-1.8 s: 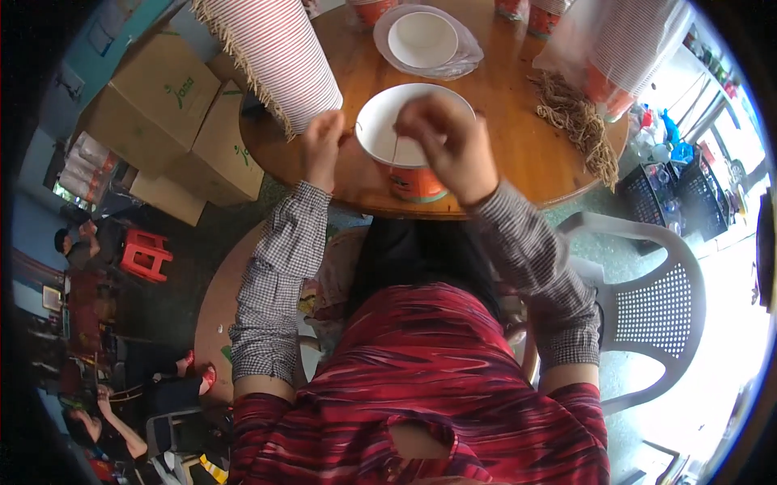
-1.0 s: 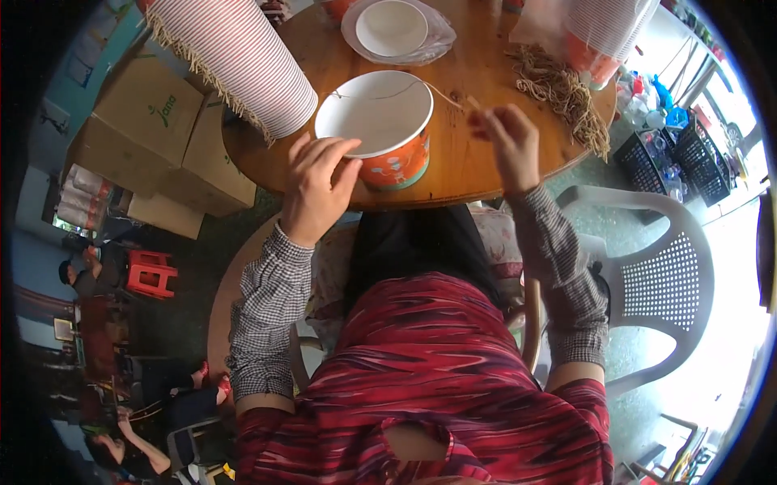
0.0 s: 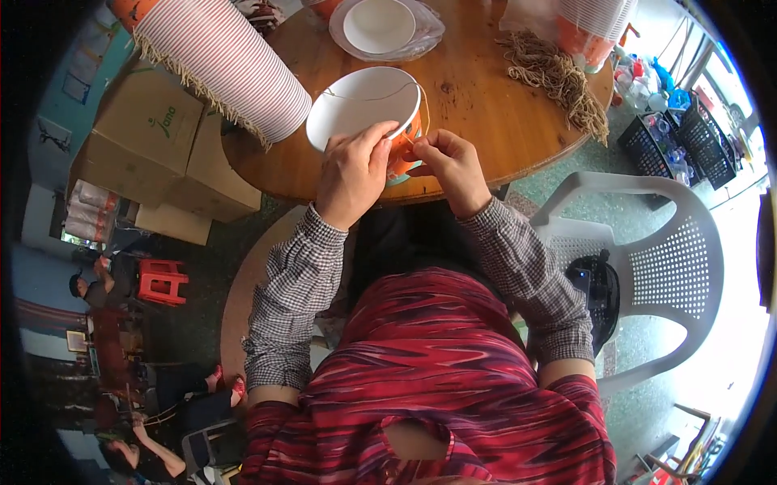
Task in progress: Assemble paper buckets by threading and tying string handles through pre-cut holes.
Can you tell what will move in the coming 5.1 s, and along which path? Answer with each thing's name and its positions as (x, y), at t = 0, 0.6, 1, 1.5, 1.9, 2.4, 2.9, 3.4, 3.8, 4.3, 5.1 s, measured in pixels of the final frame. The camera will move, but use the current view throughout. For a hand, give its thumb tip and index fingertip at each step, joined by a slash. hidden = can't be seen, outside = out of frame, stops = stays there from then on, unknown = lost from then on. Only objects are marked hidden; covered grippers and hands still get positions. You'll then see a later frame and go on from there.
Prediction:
orange paper bucket: (365, 119) (375, 119) (376, 123) (368, 124) (370, 125) (372, 126) (376, 126) (373, 127) (390, 131) (397, 119) (385, 121)
tan twine string: (419, 87) (433, 95) (391, 130) (384, 123) (399, 117) (410, 123) (406, 121) (400, 121) (384, 120) (400, 115) (386, 119)
left hand: (389, 140)/(395, 124) (392, 145)/(396, 140) (383, 131)/(382, 128) (377, 128)/(369, 118) (388, 127)/(384, 116) (394, 128)/(397, 124) (392, 126)/(399, 124) (388, 129)/(392, 124) (385, 152)/(383, 148) (393, 154)/(398, 153) (392, 159)/(390, 154)
right hand: (419, 142)/(415, 148) (429, 151)/(433, 141) (403, 118)/(403, 110) (392, 120)/(393, 113) (399, 111)/(400, 105) (408, 95)/(407, 88) (418, 125)/(415, 105) (415, 109)/(419, 104) (415, 141)/(415, 135) (419, 133)/(417, 124) (421, 159)/(414, 151)

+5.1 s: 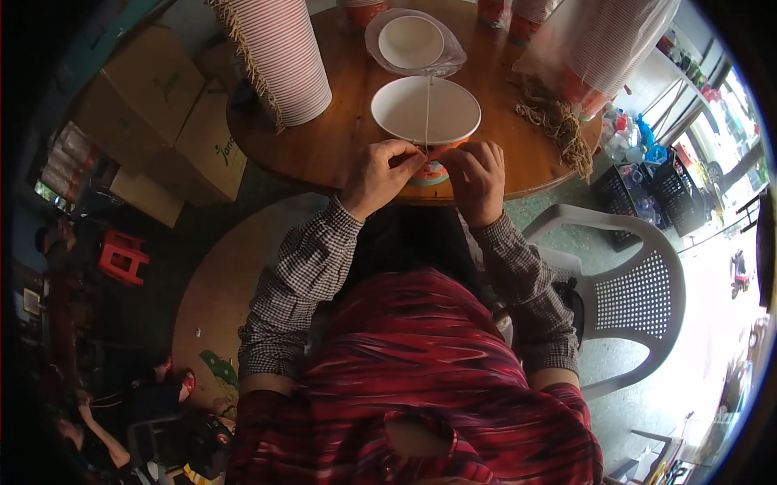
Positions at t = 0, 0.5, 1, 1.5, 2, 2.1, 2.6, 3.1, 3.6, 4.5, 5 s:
tan twine string: (427, 121) (430, 120) (431, 107) (432, 109) (433, 107) (431, 101) (426, 112) (424, 117) (424, 117) (419, 103) (423, 99)
left hand: (424, 156)/(420, 152) (426, 143)/(430, 142) (421, 114)/(431, 124) (414, 108)/(425, 116) (423, 110)/(432, 111) (422, 110)/(431, 112) (419, 114)/(430, 118) (419, 114)/(422, 115) (417, 117)/(415, 114) (399, 106)/(412, 109) (409, 117)/(417, 115)
right hand: (449, 161)/(448, 153) (446, 157)/(444, 149) (448, 131)/(447, 121) (443, 122)/(445, 116) (444, 108)/(446, 102) (440, 111)/(441, 106) (435, 107)/(427, 99) (434, 122)/(435, 115) (433, 124)/(436, 115) (421, 120)/(423, 101) (424, 119)/(422, 106)

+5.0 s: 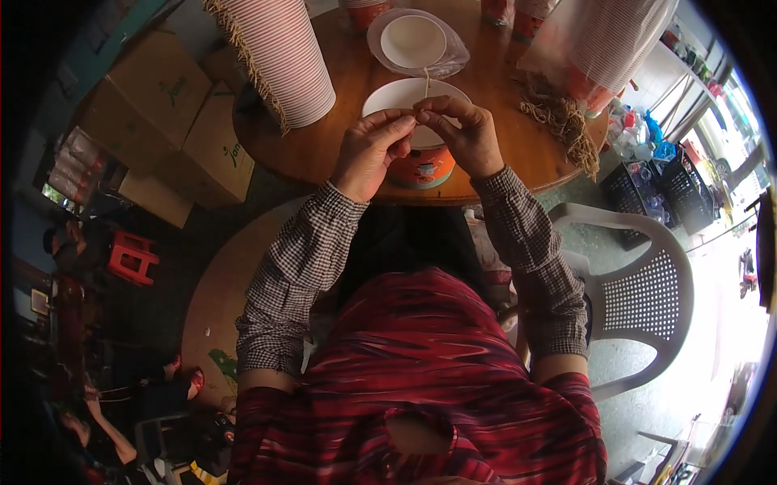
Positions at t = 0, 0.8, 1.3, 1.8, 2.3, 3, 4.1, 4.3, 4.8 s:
orange paper bucket: (419, 130) (420, 129) (419, 130) (419, 134) (415, 128) (413, 132) (416, 127) (406, 120) (397, 119)
tan twine string: (422, 99) (423, 102) (419, 108) (413, 118) (410, 119) (412, 117) (431, 111) (419, 105) (443, 120)
left hand: (408, 118)/(416, 116) (405, 128)/(411, 126) (403, 135)/(408, 129) (404, 138)/(410, 138) (405, 140)/(405, 132) (411, 118)/(412, 120) (433, 145)/(434, 142) (434, 137)/(432, 135) (427, 136)/(430, 130)
right hand: (424, 119)/(422, 106) (424, 127)/(422, 120) (430, 119)/(428, 114) (422, 111)/(423, 110) (420, 103)/(423, 102) (416, 101)/(414, 90) (450, 158)/(447, 154) (452, 141)/(440, 141) (457, 139)/(450, 142)

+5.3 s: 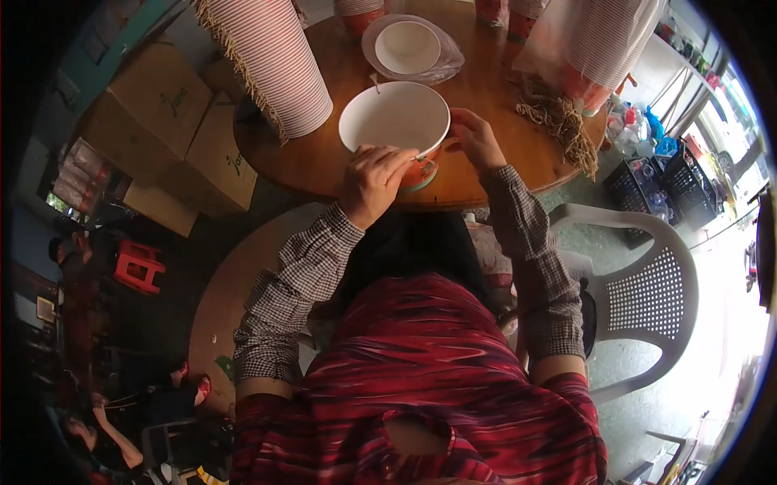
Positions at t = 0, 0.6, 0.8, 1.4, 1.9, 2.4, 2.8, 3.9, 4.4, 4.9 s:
orange paper bucket: (396, 129) (372, 89) (370, 66) (368, 64) outside outside outside hidden hidden hidden
tan twine string: (435, 162) (365, 71) (389, 57) (423, 53) outside hidden hidden hidden hidden hidden
left hand: (410, 161)/(414, 150) (336, 99)/(334, 90) (360, 104)/(352, 86) (296, 76)/(306, 77) (335, 74)/(341, 77) (387, 128)/(383, 126) (400, 134)/(390, 116) (390, 129)/(382, 113) (384, 67)/(368, 57) (385, 68)/(386, 72)
right hand: (452, 124)/(443, 116) (413, 134)/(410, 132) (430, 107)/(428, 107) (440, 80)/(434, 84) outside unknown

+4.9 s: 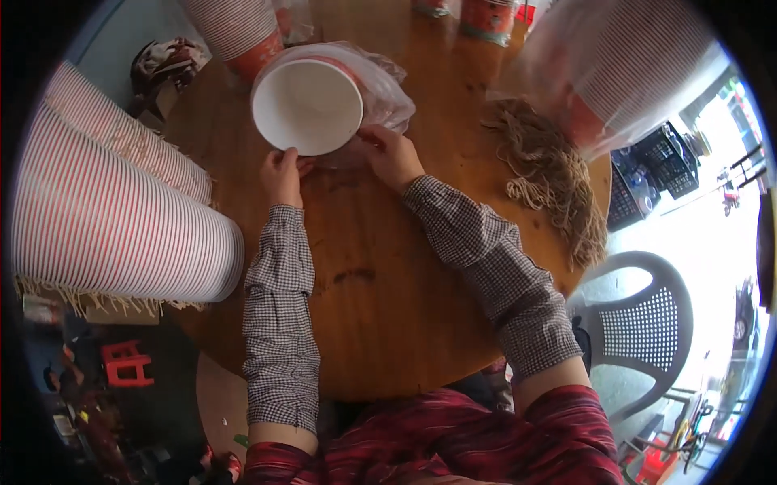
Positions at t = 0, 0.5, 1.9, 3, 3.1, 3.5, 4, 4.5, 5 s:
orange paper bucket: (308, 104) (318, 138) stops
tan twine string: hidden hidden (471, 211) (425, 226) (422, 226) (424, 226) (420, 232) (423, 229) (425, 228)
left hand: (296, 145)/(298, 147) (295, 183)/(294, 178) (425, 236)/(416, 234) (333, 247)/(336, 244) (330, 243)/(335, 243) (314, 235)/(336, 262) (344, 249)/(343, 260) (325, 232)/(333, 260) (341, 242)/(340, 246)
right hand: (365, 144)/(363, 131) (499, 152)/(506, 151) (522, 169)/(526, 166) (350, 252)/(354, 250) (351, 254)/(355, 253) (353, 247)/(355, 244) (348, 258)/(346, 253) (349, 254)/(353, 255) (352, 252)/(356, 253)

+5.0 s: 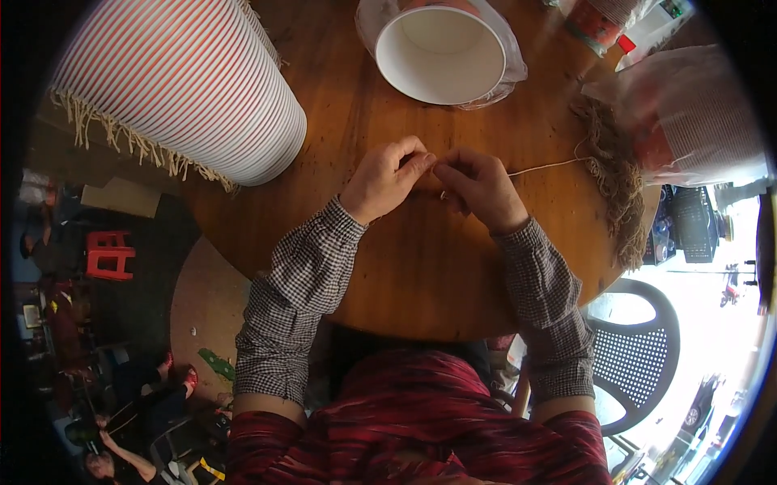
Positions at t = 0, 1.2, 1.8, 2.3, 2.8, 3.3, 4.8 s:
orange paper bucket: (439, 52) (439, 52) (427, 44) (423, 70) (424, 73) (420, 72) (417, 78)
tan twine string: (522, 172) (543, 165) (539, 167) (533, 169) stops
left hand: (433, 155)/(425, 160) (429, 144)/(430, 133) (438, 106)/(438, 92) (434, 135)/(432, 116) (437, 141)/(436, 119) (439, 143)/(441, 127) (440, 136)/(441, 130)
right hand: (440, 170)/(440, 173) (473, 139)/(473, 135) (470, 102)/(465, 101) (454, 141)/(456, 132) (456, 141)/(457, 137) (450, 139)/(454, 130) (459, 143)/(456, 129)

